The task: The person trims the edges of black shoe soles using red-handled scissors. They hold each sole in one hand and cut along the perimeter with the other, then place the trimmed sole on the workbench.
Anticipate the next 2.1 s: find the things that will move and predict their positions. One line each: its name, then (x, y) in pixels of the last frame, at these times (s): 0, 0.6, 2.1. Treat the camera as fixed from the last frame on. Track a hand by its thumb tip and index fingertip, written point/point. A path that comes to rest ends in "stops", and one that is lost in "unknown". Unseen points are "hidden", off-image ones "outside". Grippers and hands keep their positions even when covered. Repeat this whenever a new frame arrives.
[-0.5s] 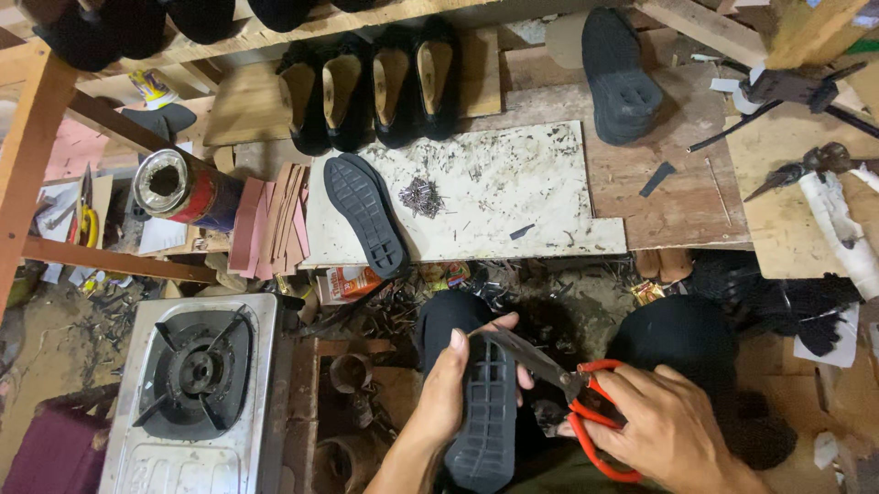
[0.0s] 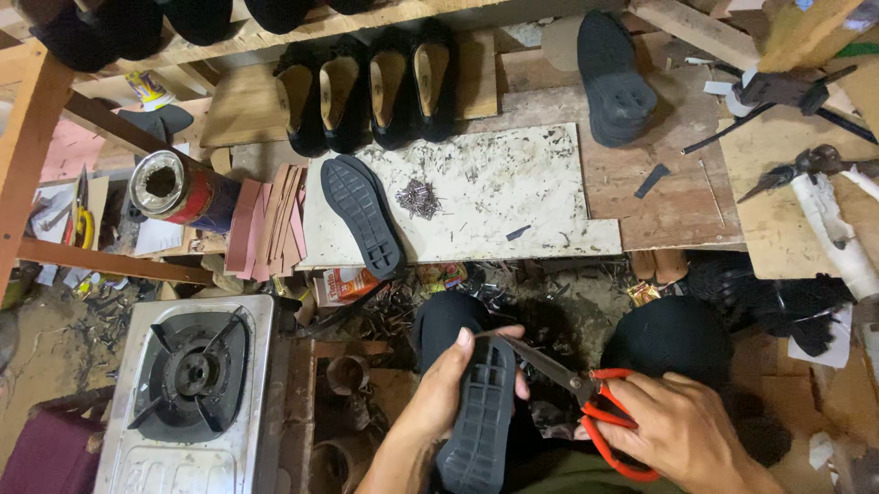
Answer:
red-handled scissors: (582, 391) (580, 403) (607, 404)
black shoe sole: (479, 416) (338, 221) (366, 269)
black shoe sole: (363, 214) (363, 214) (419, 269)
left hand: (463, 324)/(516, 327) (383, 258)/(348, 247) (374, 304)/(356, 262)
right hand: (589, 433)/(598, 378) (578, 439)/(592, 399) (612, 427)/(618, 398)

